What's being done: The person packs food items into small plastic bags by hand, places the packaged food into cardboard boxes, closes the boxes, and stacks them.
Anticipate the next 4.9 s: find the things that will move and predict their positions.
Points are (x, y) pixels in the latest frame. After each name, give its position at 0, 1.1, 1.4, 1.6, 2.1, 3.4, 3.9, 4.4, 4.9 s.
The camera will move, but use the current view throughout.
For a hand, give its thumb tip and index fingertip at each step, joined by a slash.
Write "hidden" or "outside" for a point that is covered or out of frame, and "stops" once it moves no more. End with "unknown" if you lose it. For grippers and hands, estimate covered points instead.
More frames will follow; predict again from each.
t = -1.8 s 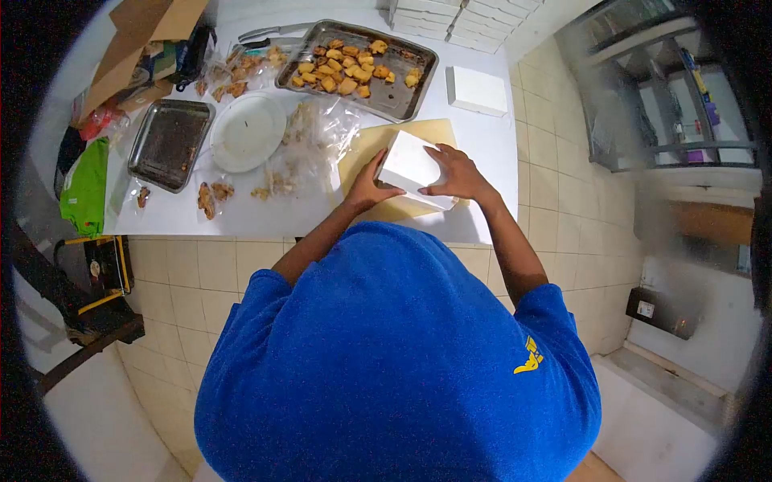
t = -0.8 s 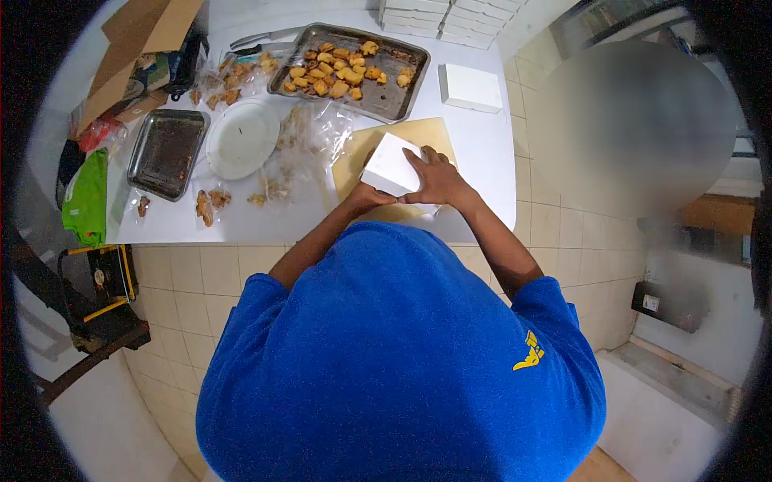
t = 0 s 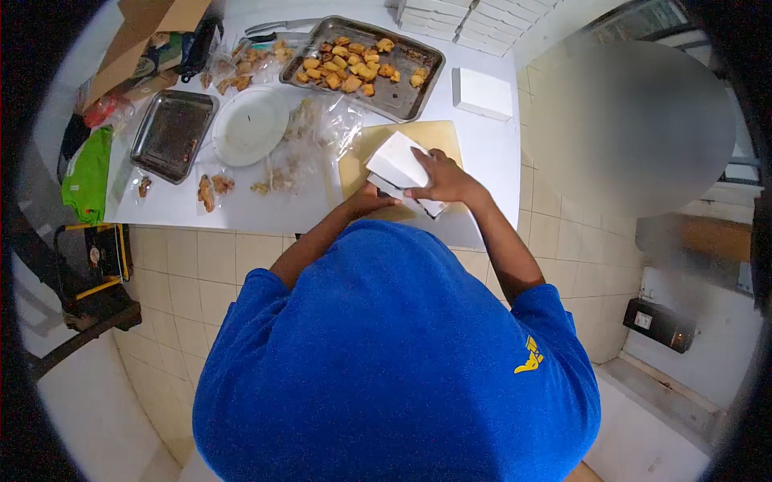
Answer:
white cardboard food box: (403, 167) (422, 163) stops
small clear bag of pale food: (259, 188) (259, 188) (259, 188) (259, 188) (263, 197) (251, 193) (264, 209) stops
left hand: (399, 202)/(391, 162) (381, 182)/(382, 153) (379, 178)/(376, 152) (315, 181)/(311, 164) (254, 192)/(251, 190) (245, 210)/(261, 195) (248, 220)/(249, 211) (247, 210)/(250, 205) (251, 198)/(250, 190)
right hand: (409, 198)/(418, 152) (473, 133)/(459, 108) (462, 127)/(463, 110) (464, 123)/(469, 96) (289, 207)/(297, 191) (252, 200)/(234, 180) (287, 232)/(284, 222) (292, 217)/(294, 213) (298, 203)/(308, 201)

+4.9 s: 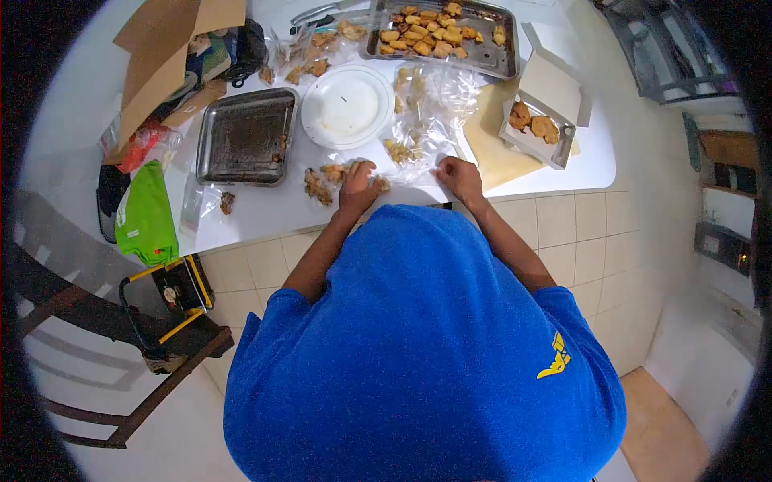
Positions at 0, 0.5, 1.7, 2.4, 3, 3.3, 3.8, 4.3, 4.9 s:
small clear bag of pale food: (393, 184) (406, 187) (418, 163) (423, 134) (422, 167) (450, 174) (499, 164) (512, 161) (506, 137)
left hand: (379, 178)/(374, 171) (396, 195)/(389, 187) (411, 159)/(418, 153) (424, 147)/(420, 122) (414, 142)/(436, 136) (461, 161)/(471, 150) (521, 163)/(518, 152) (538, 151)/(529, 149) (344, 190)/(343, 190)
right hand: (436, 172)/(443, 169) (440, 170)/(446, 160) (444, 165)/(431, 163) (437, 149)/(435, 120) (441, 183)/(440, 168) (476, 184)/(480, 172) (541, 173)/(549, 160) (542, 162)/(543, 150) (526, 136)/(527, 134)

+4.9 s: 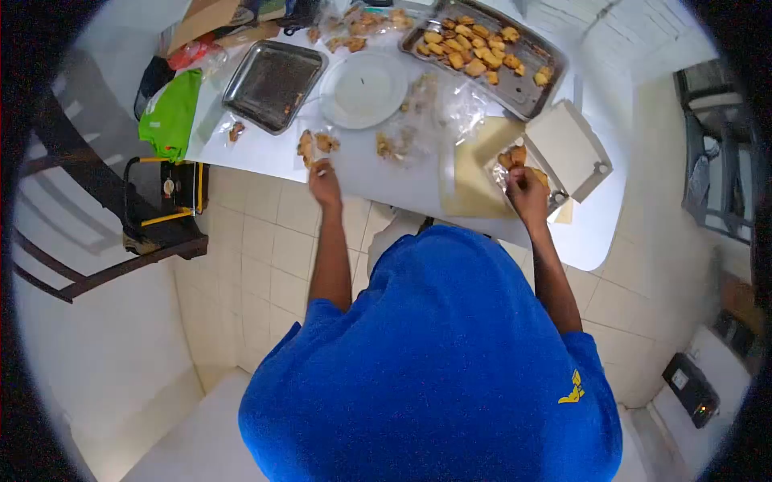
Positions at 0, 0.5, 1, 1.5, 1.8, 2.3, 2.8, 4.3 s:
small clear bag of pale food: (503, 176) (485, 175) (502, 175) stops
small clear bag of browned food pieces: (306, 148) (309, 150) (322, 151) (371, 154) (387, 180) (386, 180) (389, 181) (386, 188)
left hand: (323, 161)/(324, 161) (311, 149)/(303, 145) (326, 159)/(324, 150) (369, 139)/(378, 136) (378, 152)/(382, 153) (377, 162)/(378, 158) (385, 165)/(384, 161) (369, 187)/(369, 173)
right hand: (510, 182)/(513, 180) (453, 161)/(452, 149) (329, 135)/(335, 128) (384, 144)/(385, 143) (403, 163)/(400, 157) (403, 170)/(404, 164) (408, 177)/(403, 169) (401, 184)/(400, 174)

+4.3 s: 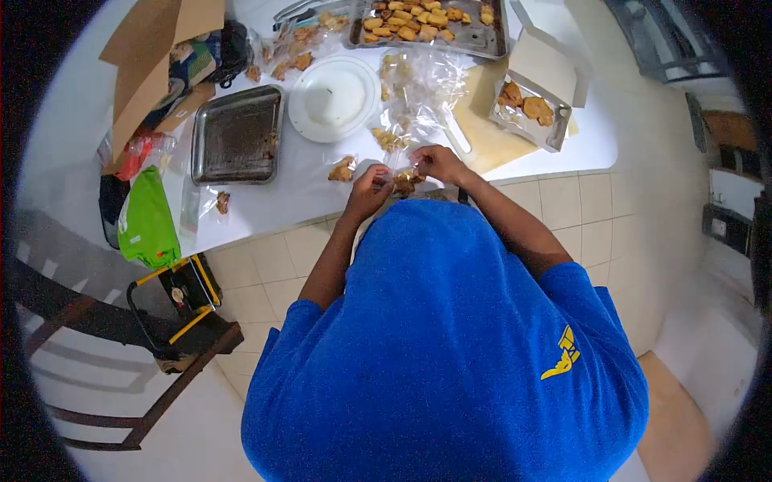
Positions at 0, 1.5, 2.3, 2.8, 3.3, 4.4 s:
white cardboard food box: (536, 96) (536, 96) (536, 96) (536, 96) (531, 105) (533, 112)
small clear bag of browned food pieces: (405, 180) (469, 164) (519, 108) (524, 116) (524, 116) hidden
left hand: (393, 184)/(387, 171) (469, 161)/(469, 146) (534, 91)/(526, 86) (541, 96)/(536, 80) (511, 78)/(516, 63) (509, 119)/(514, 95)
right hand: (420, 169)/(413, 160) (497, 158)/(490, 155) (554, 113)/(552, 100) (584, 90)/(609, 86) (575, 129)/(575, 102) (549, 150)/(557, 118)

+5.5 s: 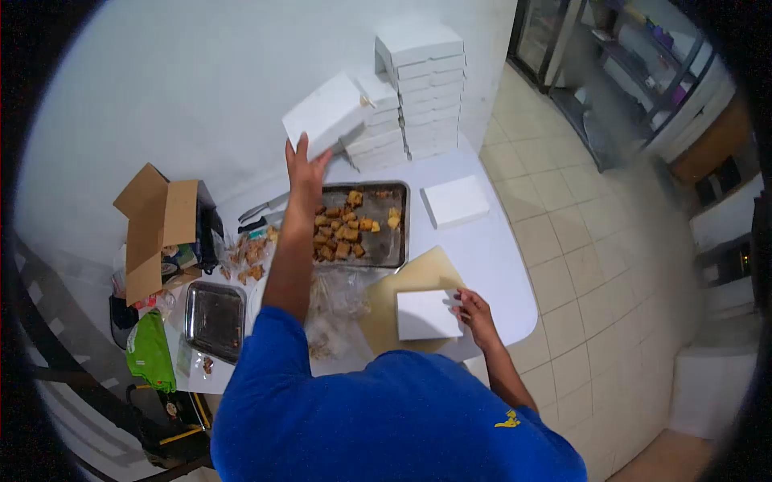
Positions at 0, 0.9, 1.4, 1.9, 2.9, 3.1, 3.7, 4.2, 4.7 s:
white cardboard food box: (326, 114) (350, 94) hidden hidden hidden hidden hidden hidden hidden
white cardboard food box: (428, 315) (428, 315) (433, 313) (412, 321) (422, 309) (422, 308) (422, 306) (394, 315) (394, 315)
left hand: (303, 136)/(297, 131) (340, 95)/(309, 106) (412, 336)/(401, 293) (417, 338)/(392, 313) (418, 337)/(394, 310) (418, 339)/(399, 316) (323, 354)/(314, 348) (282, 365)/(269, 368) (272, 373)/(274, 368)
right hand: (465, 295)/(458, 292) (461, 300)/(469, 286) (437, 332)/(418, 299) (437, 338)/(411, 307) (431, 259)/(415, 250) (425, 264)/(420, 248) (421, 269)/(417, 245) (314, 349)/(301, 335) (278, 365)/(272, 354)

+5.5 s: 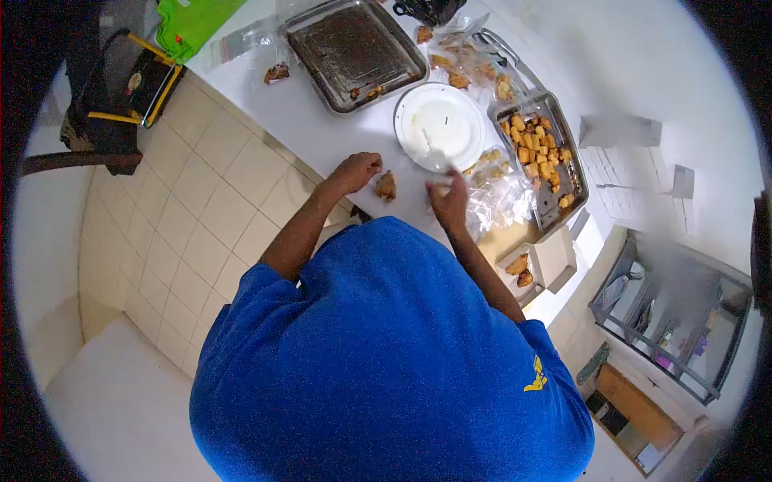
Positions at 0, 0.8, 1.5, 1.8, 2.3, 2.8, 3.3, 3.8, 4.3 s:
small clear bag with fried food piece: (386, 184) (365, 173) (363, 176) (364, 182) (371, 190) (371, 193) stops
left hand: (380, 171)/(379, 165) (358, 152)/(360, 151) (351, 163)/(344, 156) (355, 161)/(355, 160) (374, 170)/(377, 166) (367, 186)/(370, 183) (361, 196)/(367, 193) (367, 199)/(365, 195) (378, 198)/(386, 186)
right hand: (428, 185)/(445, 170) (387, 166)/(389, 161) (413, 169)/(434, 161) (413, 201)/(425, 186) (381, 207)/(384, 180) (392, 196)/(390, 173) (427, 196)/(423, 191) (428, 213)/(422, 202) (426, 212)/(424, 202)

